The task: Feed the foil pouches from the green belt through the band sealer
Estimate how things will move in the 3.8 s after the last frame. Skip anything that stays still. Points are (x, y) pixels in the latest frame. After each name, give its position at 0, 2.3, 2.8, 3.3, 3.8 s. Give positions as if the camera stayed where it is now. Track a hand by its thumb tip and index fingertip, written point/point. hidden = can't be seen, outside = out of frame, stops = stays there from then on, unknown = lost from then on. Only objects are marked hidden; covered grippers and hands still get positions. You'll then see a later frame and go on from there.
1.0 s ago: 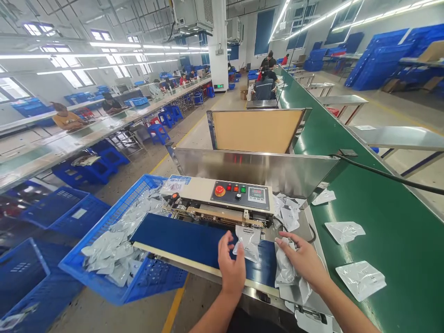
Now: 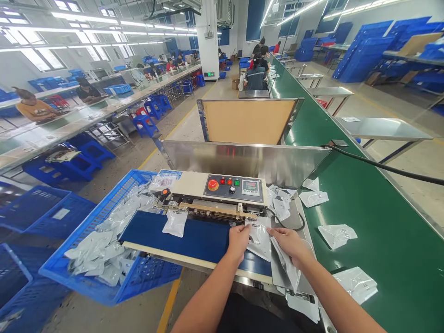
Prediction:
silver foil pouch: (337, 235) hidden (295, 245) (255, 236) (218, 231)
silver foil pouch: (355, 284) hidden (290, 259) (290, 259) (270, 249)
left hand: (255, 222)/(253, 230) (206, 255)/(204, 254) (285, 239)/(285, 245) (247, 224)/(246, 238) (262, 239)/(266, 251)

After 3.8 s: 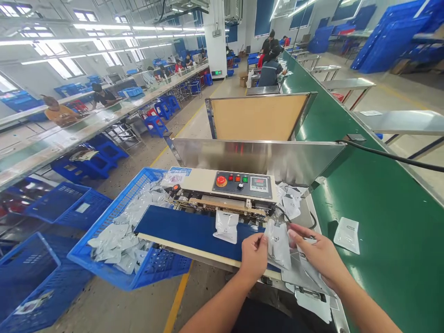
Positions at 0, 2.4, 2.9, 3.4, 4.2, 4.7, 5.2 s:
silver foil pouch: (347, 234) (371, 264) (301, 244) (270, 230) hidden hidden hidden
left hand: (271, 234)/(274, 247) (248, 236)/(252, 239) (289, 237)/(293, 243) (260, 219)/(262, 228) unknown
right hand: (286, 232)/(285, 228) (376, 264)/(384, 279) (302, 245)/(294, 243) (276, 222)/(278, 231) unknown

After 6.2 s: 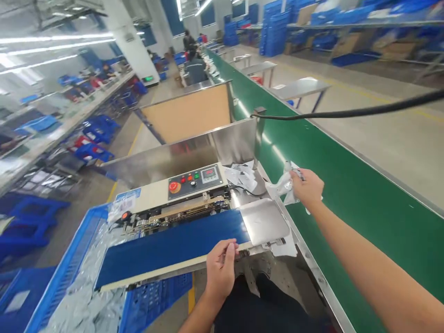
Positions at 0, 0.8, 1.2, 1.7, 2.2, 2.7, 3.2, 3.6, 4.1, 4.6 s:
handful of foil pouches: (283, 188) (236, 180) stops
silver foil pouch: hidden hidden (254, 188) (251, 207) (243, 217) (210, 223) (210, 223) (210, 223) (210, 223) hidden
silver foil pouch: hidden hidden hidden hidden hidden (244, 197) (241, 204) (237, 214) (202, 222) (202, 222)
silver foil pouch: hidden hidden hidden hidden hidden hidden hidden hidden (251, 188) (247, 213)
left hand: (231, 243)/(238, 244) (216, 230)/(222, 231) (249, 204)/(254, 204) (247, 206)/(248, 200) (232, 206)/(231, 225) (195, 227)/(197, 226) (242, 204)/(251, 210) (230, 206)/(235, 217) (206, 227)/(212, 225) (239, 212)/(244, 229)
right hand: (292, 172)/(293, 171) (262, 190)/(261, 187) (258, 189)/(259, 190) (256, 204)/(256, 205) (249, 205)/(252, 209) (251, 195)/(255, 196) (253, 202)/(255, 207) (242, 205)/(250, 213) (253, 181)/(259, 184) (250, 208)/(253, 208)

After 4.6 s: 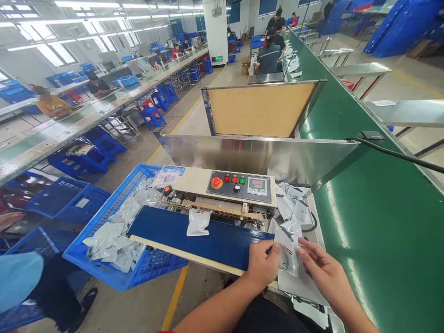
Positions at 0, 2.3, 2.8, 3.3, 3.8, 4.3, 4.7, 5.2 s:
silver foil pouch: hidden hidden (294, 247) (261, 236) (218, 227) (218, 227) (218, 227) hidden
silver foil pouch: hidden hidden hidden hidden (306, 213) (292, 230) (282, 243) (235, 233)
left hand: (279, 242)/(277, 262) (277, 246)/(274, 236) (285, 239)/(285, 256) (251, 222)/(254, 235) (268, 239)/(270, 233) unknown

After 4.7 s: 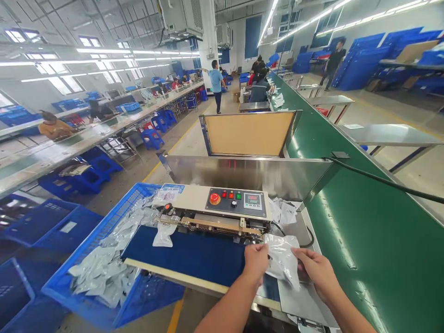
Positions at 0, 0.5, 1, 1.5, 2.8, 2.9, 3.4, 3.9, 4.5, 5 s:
silver foil pouch: (282, 257) (235, 250) (235, 250) (235, 250) hidden hidden hidden hidden hidden hidden
silver foil pouch: hidden (289, 213) (291, 231) (295, 266) (201, 232) (201, 232) (201, 232) hidden hidden hidden
silver foil pouch: hidden hidden hidden hidden (307, 252) (309, 258) (278, 258) (235, 250) stops
silver foil pouch: (289, 243) (289, 243) (289, 243) (289, 243) (289, 243) (289, 243) (289, 243) (292, 246) (300, 255) (286, 262)
left hand: (273, 240)/(269, 253) (218, 248)/(217, 248) unknown
right hand: (290, 247)/(293, 255) (291, 212)/(295, 215) unknown

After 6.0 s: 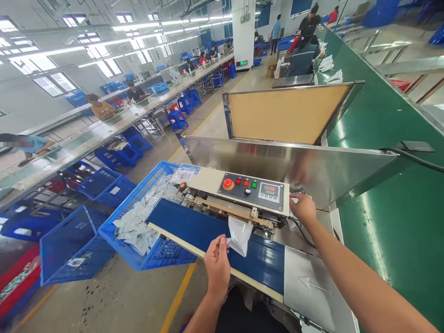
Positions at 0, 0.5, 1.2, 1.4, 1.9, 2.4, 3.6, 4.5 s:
silver foil pouch: (294, 201) (312, 254) (244, 227) (244, 227) (244, 227) (244, 227) hidden hidden
silver foil pouch: hidden (298, 204) (298, 204) (298, 204) (297, 201) (306, 265) (234, 230) (234, 230)
silver foil pouch: hidden hidden hidden hidden hidden (300, 202) (299, 202) (300, 262)
left hand: (221, 237)/(224, 235) (295, 248)/(300, 253) (245, 228)/(243, 229) (229, 235)/(230, 235) (254, 242)/(261, 247) (302, 254)/(304, 257) (222, 236)/(226, 236) (293, 251)/(293, 271)
right hand: (289, 195)/(292, 197) (311, 263)/(311, 257) (298, 215)/(299, 224) (294, 201)/(300, 204) (292, 205)/(295, 209) (316, 264)/(315, 266) (297, 204)/(301, 208) (311, 256)/(310, 263)

